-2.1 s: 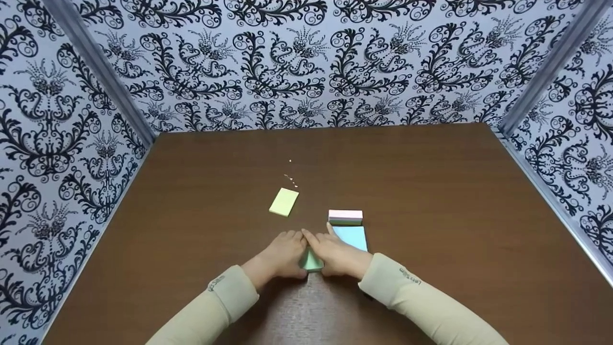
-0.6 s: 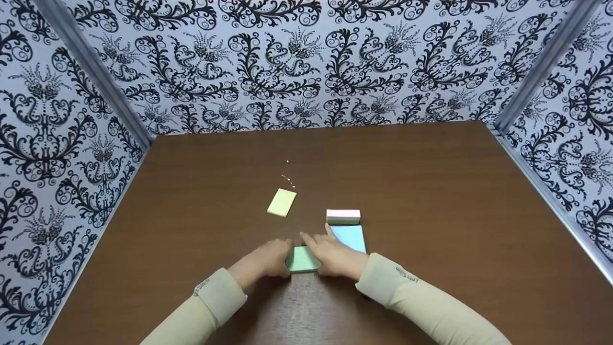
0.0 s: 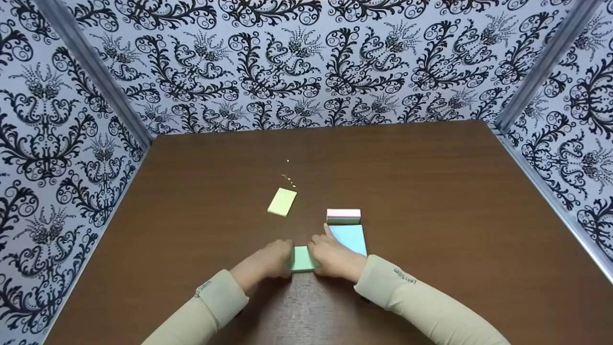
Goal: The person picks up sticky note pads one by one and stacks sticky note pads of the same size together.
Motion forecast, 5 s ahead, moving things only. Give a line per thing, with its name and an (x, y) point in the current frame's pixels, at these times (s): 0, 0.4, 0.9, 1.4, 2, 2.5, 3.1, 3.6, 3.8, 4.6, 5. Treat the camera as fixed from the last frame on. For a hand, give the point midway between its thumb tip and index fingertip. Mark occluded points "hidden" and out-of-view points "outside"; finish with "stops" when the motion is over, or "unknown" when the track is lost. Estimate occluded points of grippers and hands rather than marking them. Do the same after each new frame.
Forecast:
yellow sticky note pad: (283, 202) (283, 202) (283, 202) (283, 202) (283, 202) (283, 202) (285, 200) (285, 207) (284, 216) (285, 222) (292, 224)
left hand: (291, 266) (291, 266) (290, 266) (290, 264) (267, 223) (272, 207) (288, 208) (284, 221) (284, 226) (287, 226) (295, 228)
right hand: (315, 262) (317, 265) (318, 264) (316, 263) (335, 233) (395, 241) (413, 251) (409, 254) (407, 254) stops

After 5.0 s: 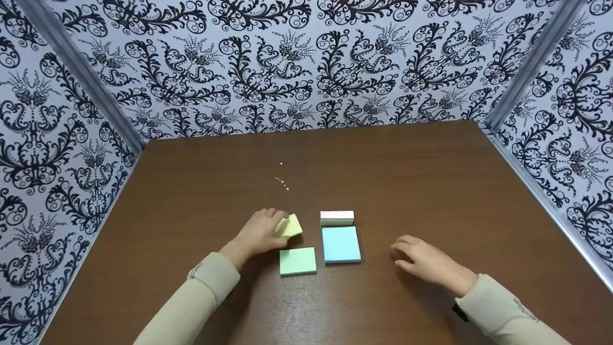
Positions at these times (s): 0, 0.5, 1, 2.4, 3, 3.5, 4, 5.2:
yellow sticky note pad: (285, 227) (298, 257) stops
left hand: (289, 231) (304, 259) (303, 265) (319, 266) (317, 268) (318, 268) (318, 268) (305, 256)

